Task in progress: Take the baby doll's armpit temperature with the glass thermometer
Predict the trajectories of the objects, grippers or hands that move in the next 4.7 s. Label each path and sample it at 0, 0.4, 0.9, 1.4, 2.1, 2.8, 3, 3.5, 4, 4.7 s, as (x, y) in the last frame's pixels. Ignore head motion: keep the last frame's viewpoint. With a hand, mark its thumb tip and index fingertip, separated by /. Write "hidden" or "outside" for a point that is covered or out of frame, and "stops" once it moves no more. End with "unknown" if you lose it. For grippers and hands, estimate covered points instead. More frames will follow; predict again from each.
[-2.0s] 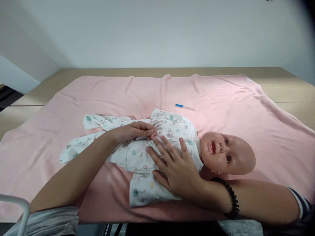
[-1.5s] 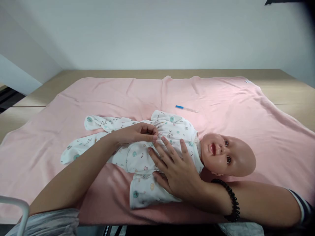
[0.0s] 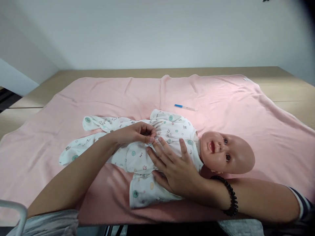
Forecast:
left hand: (157, 142)/(151, 142) (155, 136)/(150, 137) (155, 132)/(151, 137) (155, 131)/(155, 136) (152, 134)/(156, 136) (154, 137)/(156, 138) (153, 141)/(155, 139) (145, 142)/(143, 144) (143, 139)/(140, 141) (139, 131)/(134, 134)

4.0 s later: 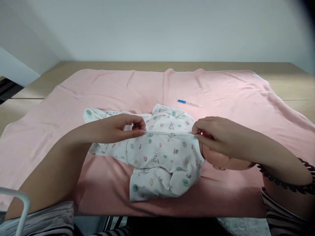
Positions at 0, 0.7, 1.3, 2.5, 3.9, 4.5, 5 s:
white patterned baby shirt: (164, 149) (163, 147) (163, 152) (174, 152) (174, 155) (175, 150) (175, 148)
left hand: (144, 134)/(141, 136) (141, 125)/(135, 128) (135, 107)/(130, 112) (138, 113)/(134, 121) (151, 132)/(139, 125) (146, 135)/(135, 127) (145, 130)/(151, 119)
right hand: (200, 135)/(203, 140) (201, 125)/(204, 129) (218, 114)/(220, 115) (220, 111)/(218, 114) (211, 119)/(218, 117) (202, 124)/(204, 122) (199, 121)/(199, 115)

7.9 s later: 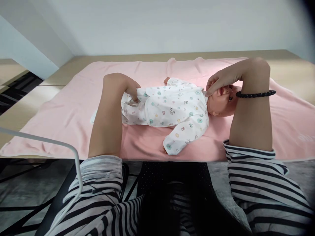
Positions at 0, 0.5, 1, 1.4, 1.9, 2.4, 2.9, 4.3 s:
left hand: (141, 104)/(139, 96) (149, 101)/(152, 86) (160, 102)/(154, 100) (168, 99)/(161, 100) (166, 101)/(159, 100) (161, 101)/(159, 98) (159, 102)/(160, 101) (164, 104)/(160, 98)
right hand: (202, 95)/(210, 93) (199, 94)/(201, 87) (198, 99)/(202, 94) (200, 99)/(206, 96) unknown

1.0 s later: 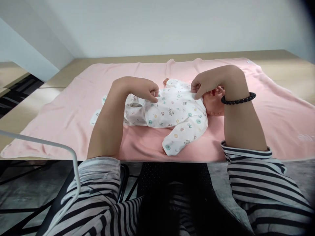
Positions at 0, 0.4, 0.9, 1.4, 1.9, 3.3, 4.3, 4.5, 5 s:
left hand: (158, 103)/(153, 101) (166, 100)/(159, 101) (165, 102)/(158, 102) (159, 102)/(158, 99) (158, 103)/(158, 102) (163, 105)/(159, 100) stops

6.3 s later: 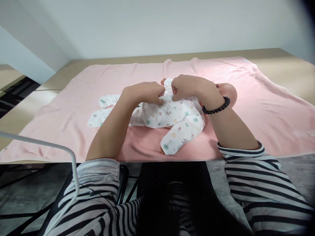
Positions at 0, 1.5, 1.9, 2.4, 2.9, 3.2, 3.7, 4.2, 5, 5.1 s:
left hand: (158, 104)/(156, 98) (155, 101)/(159, 98) (153, 99)/(157, 97) (156, 100)/(157, 99) (158, 97)/(159, 96) (159, 96)/(158, 96) (158, 98)/(160, 97) (156, 100)/(160, 97) stops
right hand: (178, 99)/(178, 96) (178, 99)/(181, 96) (178, 99)/(179, 96) (180, 99)/(181, 97) (176, 105)/(181, 101) (174, 108)/(179, 105) (175, 107)/(179, 105) (178, 101)/(178, 100) unknown

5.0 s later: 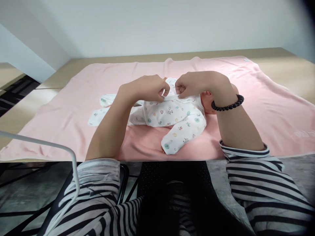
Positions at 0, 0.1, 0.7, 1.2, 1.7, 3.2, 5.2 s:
left hand: (159, 101)/(160, 100) (159, 100)/(159, 100) (158, 102)/(159, 101) (172, 101)/(172, 99) (173, 100)/(174, 100) (175, 99)/(173, 100) (187, 93)/(187, 92)

